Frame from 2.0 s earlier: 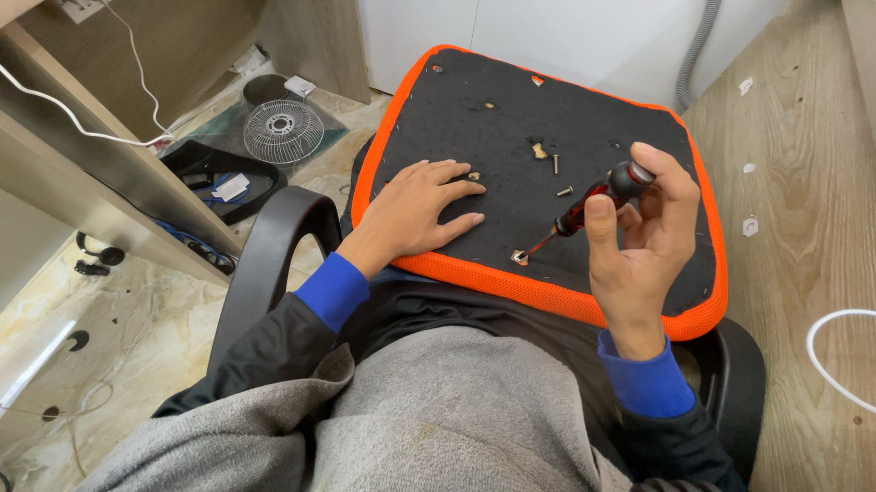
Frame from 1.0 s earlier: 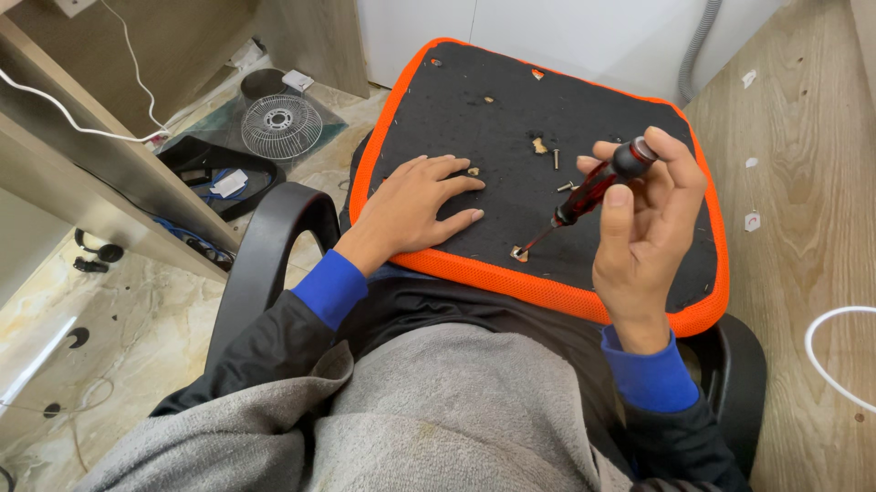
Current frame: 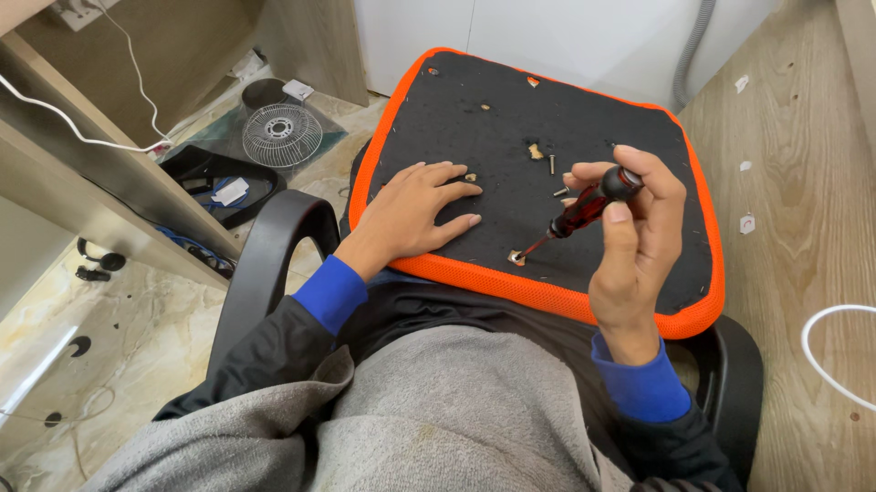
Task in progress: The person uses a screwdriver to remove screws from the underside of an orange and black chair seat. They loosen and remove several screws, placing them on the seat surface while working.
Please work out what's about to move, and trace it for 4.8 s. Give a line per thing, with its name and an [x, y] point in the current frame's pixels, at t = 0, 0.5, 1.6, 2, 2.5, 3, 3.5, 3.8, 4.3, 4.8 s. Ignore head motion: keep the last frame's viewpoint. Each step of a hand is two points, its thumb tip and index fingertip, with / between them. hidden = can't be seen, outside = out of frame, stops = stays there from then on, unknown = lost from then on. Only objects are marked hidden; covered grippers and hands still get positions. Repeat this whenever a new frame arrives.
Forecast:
left hand: [475, 221]/[474, 192] [459, 196]/[437, 148] [432, 192]/[388, 143] [493, 268]/[495, 209] [505, 260]/[500, 204] stops
right hand: [607, 198]/[619, 157] [614, 190]/[637, 146] [623, 209]/[634, 156] [621, 198]/[638, 151] [621, 205]/[635, 161] [611, 208]/[624, 167] [609, 208]/[627, 164] [622, 202]/[627, 163] [573, 204]/[612, 163] [557, 215]/[604, 161]

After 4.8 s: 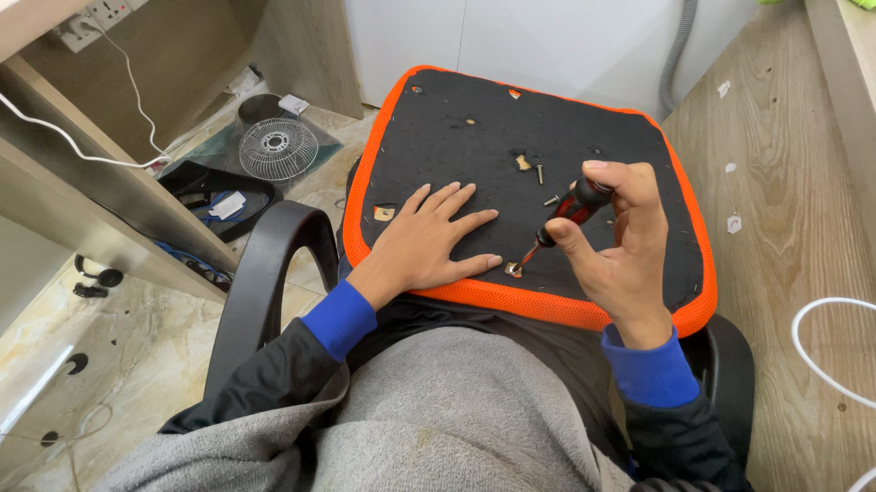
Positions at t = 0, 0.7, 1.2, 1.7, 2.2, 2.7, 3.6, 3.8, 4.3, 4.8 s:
right hand: [546, 220]/[589, 167] [577, 215]/[592, 164] [571, 214]/[595, 160] [558, 217]/[596, 160] [563, 208]/[599, 151] [559, 201]/[607, 146] [562, 208]/[598, 156] [580, 214]/[598, 162] [560, 223]/[593, 168] [565, 210]/[604, 152]

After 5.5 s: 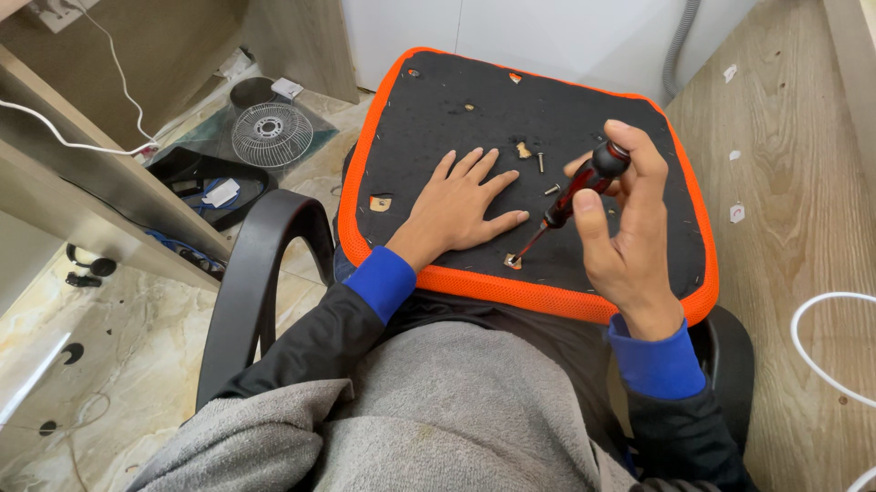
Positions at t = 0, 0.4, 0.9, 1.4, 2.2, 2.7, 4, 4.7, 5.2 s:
right hand: [575, 187]/[614, 129] [564, 195]/[604, 136] [579, 209]/[604, 154] [594, 198]/[615, 141] [586, 198]/[604, 143] [589, 205]/[601, 148] [585, 206]/[598, 149] [564, 200]/[598, 147] [591, 198]/[610, 142]

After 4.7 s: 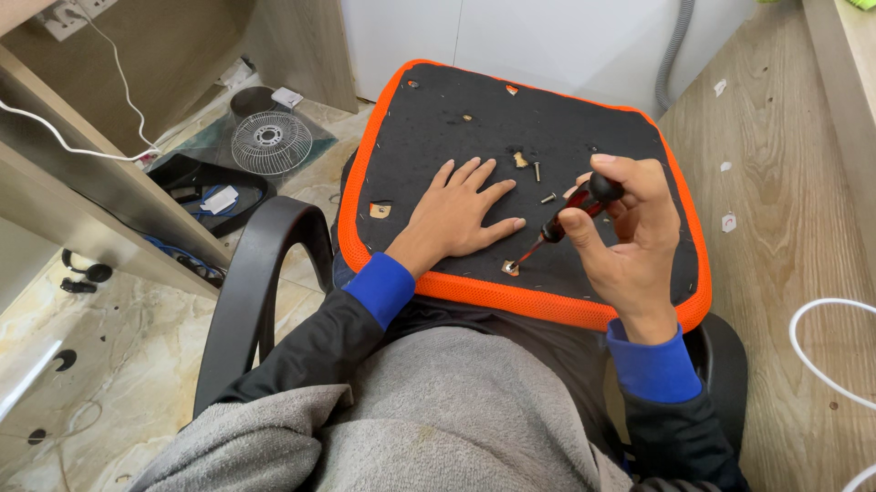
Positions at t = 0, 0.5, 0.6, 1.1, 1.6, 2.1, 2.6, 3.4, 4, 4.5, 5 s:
right hand: [564, 207]/[597, 156] [590, 205]/[608, 151] [600, 213]/[608, 161] [596, 209]/[609, 152] [580, 209]/[603, 159] [583, 204]/[608, 146] [559, 207]/[601, 145] [576, 210]/[593, 154] [556, 216]/[587, 158] [553, 221]/[584, 161] [557, 206]/[582, 152]

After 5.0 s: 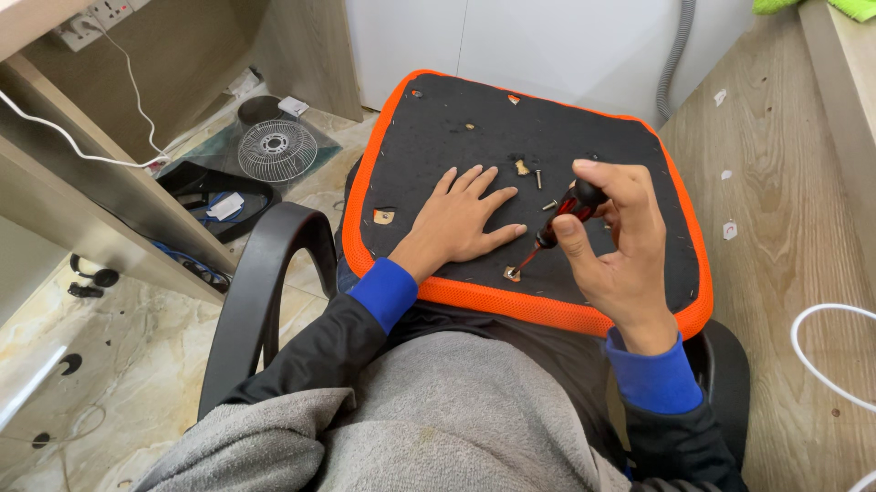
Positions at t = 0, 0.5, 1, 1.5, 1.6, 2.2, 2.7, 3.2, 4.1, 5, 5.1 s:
right hand: [556, 212]/[579, 159] [565, 213]/[585, 162] [581, 205]/[594, 147] [587, 216]/[596, 162] [572, 217]/[589, 160] [559, 216]/[590, 164] [556, 216]/[586, 161] [573, 205]/[593, 156] [571, 215]/[588, 165] [554, 214]/[589, 179] [566, 207]/[592, 174]

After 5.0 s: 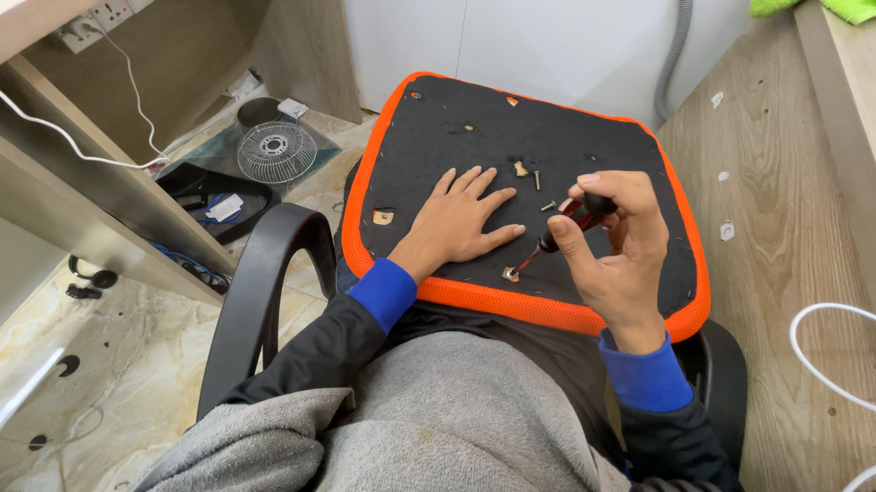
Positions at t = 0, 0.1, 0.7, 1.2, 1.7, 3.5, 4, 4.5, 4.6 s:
red and black screwdriver: [568, 224] [571, 226] [569, 211] [567, 218] [584, 208] [535, 200] stops
right hand: [554, 215]/[588, 180] [565, 208]/[591, 175] [587, 209]/[597, 156] [590, 218]/[595, 164] [568, 203]/[564, 187] [506, 278]/[518, 270] [506, 276]/[522, 274] stops

